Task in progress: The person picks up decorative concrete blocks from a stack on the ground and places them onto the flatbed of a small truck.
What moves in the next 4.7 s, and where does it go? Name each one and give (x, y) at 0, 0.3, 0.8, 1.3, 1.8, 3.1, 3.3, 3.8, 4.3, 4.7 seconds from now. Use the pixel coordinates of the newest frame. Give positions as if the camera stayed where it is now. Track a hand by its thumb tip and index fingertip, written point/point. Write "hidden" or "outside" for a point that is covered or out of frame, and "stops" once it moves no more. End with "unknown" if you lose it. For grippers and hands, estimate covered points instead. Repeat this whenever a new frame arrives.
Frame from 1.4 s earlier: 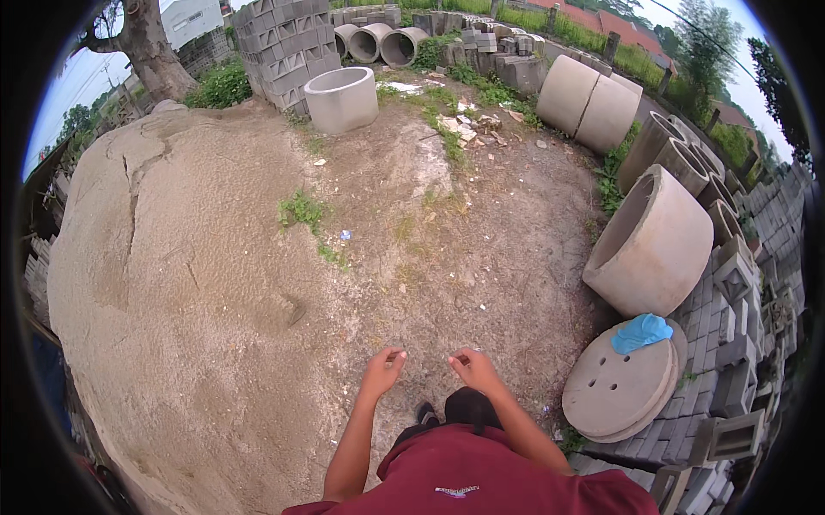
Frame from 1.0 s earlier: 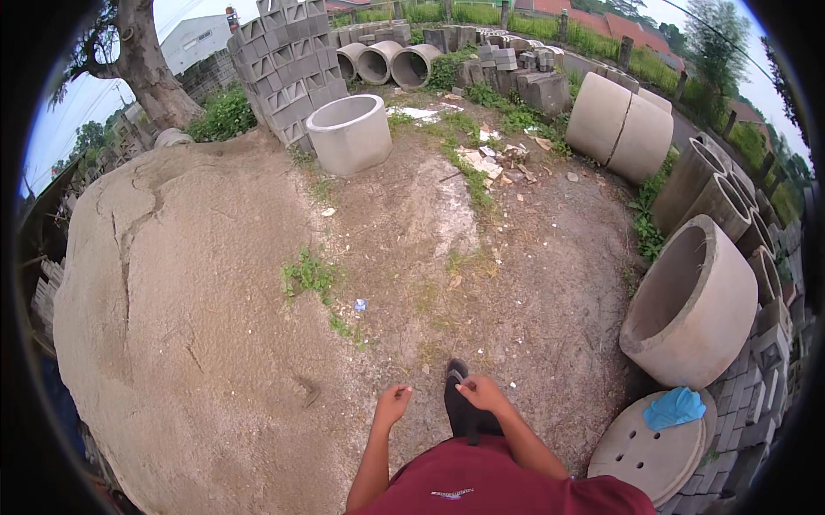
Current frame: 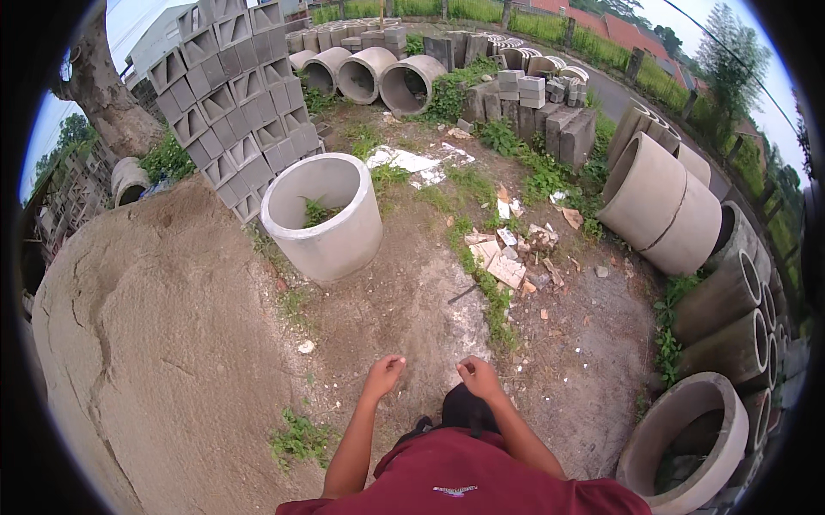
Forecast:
left hand: (403, 360)/(402, 359) (408, 268)/(408, 271) (397, 169)/(397, 173) (381, 105)/(379, 109) (368, 97)/(367, 100) (324, 77)/(323, 81) (319, 76)/(318, 80) (307, 87)/(304, 95) (303, 109)/(304, 118) (294, 125)/(294, 134)
right hand: (458, 366)/(462, 367) (444, 262)/(448, 264) (426, 158)/(430, 159) (403, 103)/(406, 106) (383, 80)/(385, 82) (330, 66)/(327, 65) (321, 69)/(318, 69) (310, 80)/(304, 82) (301, 107)/(295, 110) (290, 123)/(285, 126)

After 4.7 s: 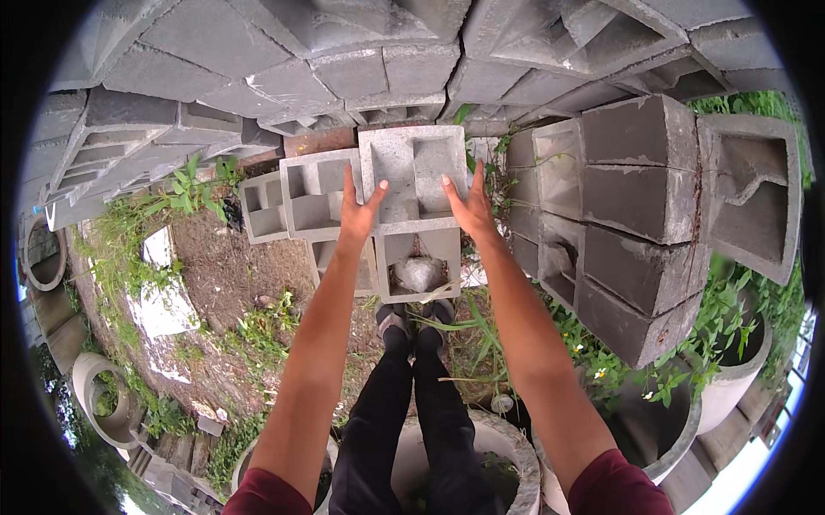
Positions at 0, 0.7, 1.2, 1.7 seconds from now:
light gray square decorative concrete block: (414, 178) (410, 221) (376, 435) outside
left hand: (385, 186)/(352, 168) (377, 243)/(361, 215) (361, 452)/(345, 420) outside/(210, 498)
right hand: (442, 180)/(483, 162) (447, 215)/(457, 206) (412, 432)/(430, 383) outside/(193, 489)

